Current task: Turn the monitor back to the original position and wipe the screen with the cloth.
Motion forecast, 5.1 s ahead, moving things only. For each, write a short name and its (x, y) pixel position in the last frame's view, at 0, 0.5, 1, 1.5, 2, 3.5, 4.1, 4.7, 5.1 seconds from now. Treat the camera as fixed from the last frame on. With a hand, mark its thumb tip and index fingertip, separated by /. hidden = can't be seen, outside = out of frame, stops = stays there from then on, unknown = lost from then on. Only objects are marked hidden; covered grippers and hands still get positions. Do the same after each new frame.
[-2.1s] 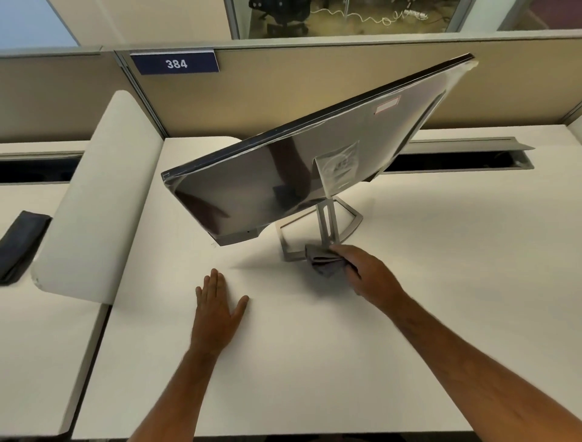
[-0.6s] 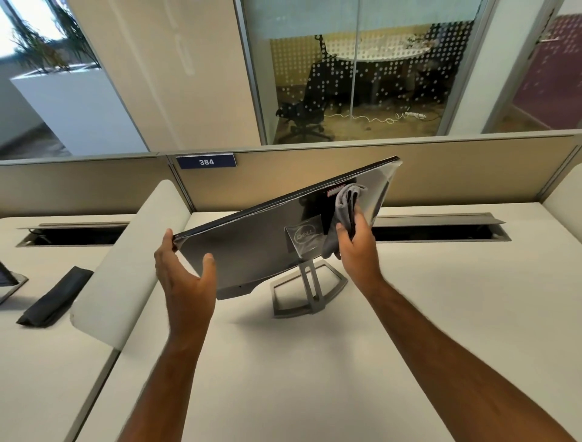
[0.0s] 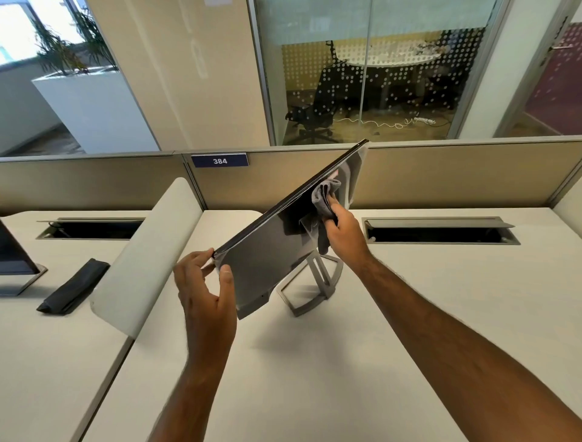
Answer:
black monitor with silver stand: (291, 232) (293, 236) (304, 236) (304, 234) (315, 237) (313, 235) (310, 236) (312, 236) (315, 232)
grey cleaning cloth: (324, 206) (311, 212) (320, 213) (393, 277) (436, 255) (425, 213) (422, 198) (398, 216) (386, 261)
left hand: (225, 269)/(216, 254) (272, 284)/(271, 278) (335, 279)/(327, 276) (405, 260)/(387, 244) (438, 231)/(413, 221) (233, 201)/(215, 181) (222, 213)/(209, 193) (225, 228)/(208, 199) (225, 252)/(206, 224)
right hand: (328, 217)/(327, 195) (315, 225)/(306, 210) (324, 230)/(312, 224) (375, 247)/(363, 242) (443, 250)/(435, 234) (407, 236)/(425, 218) (414, 218)/(421, 204) (395, 232)/(397, 224) (384, 273)/(386, 266)

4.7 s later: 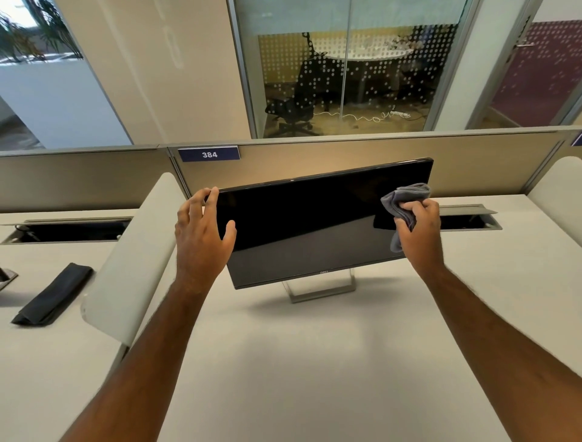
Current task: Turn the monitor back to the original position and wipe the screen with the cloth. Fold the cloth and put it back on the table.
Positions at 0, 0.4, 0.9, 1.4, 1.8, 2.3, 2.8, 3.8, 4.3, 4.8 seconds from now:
grey cleaning cloth: (403, 205) (388, 250) (347, 284) (336, 291) (291, 289) (294, 301) (337, 299) (359, 305) (379, 318) (415, 331)
left hand: (231, 223)/(212, 193) (232, 249)/(211, 220) (244, 315)/(230, 297) (256, 321)/(238, 303) (255, 321)/(238, 302) (256, 320)/(239, 303) (260, 319)/(243, 305) (329, 307)/(317, 300) (364, 303)/(353, 293) (406, 309)/(394, 299)
right hand: (399, 221)/(402, 213) (387, 261)/(389, 255) (347, 295)/(348, 282) (320, 293)/(323, 283) (286, 286)/(289, 273) (298, 311)/(286, 285) (358, 321)/(332, 290) (363, 286)/(357, 287) (383, 297)/(378, 292) (425, 306)/(422, 306)

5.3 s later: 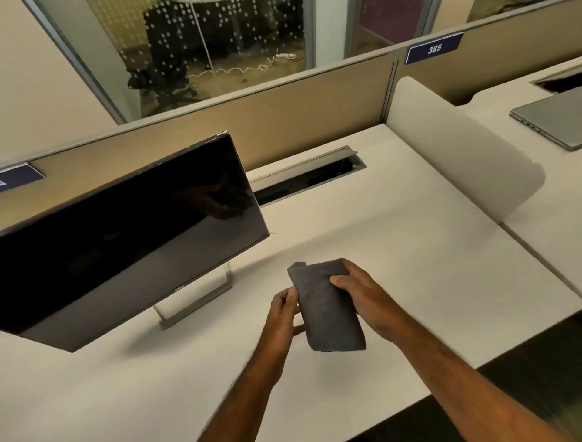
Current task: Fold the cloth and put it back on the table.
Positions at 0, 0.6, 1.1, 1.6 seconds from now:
grey cleaning cloth: (327, 305) (351, 279) (367, 253) (366, 262)
left hand: (291, 288)/(300, 287) (325, 278)/(320, 271) (329, 240)/(326, 236) (358, 280)/(342, 252)
right hand: (333, 276)/(322, 271) (377, 264)/(369, 257) (384, 284)/(366, 273) (372, 272)/(380, 256)

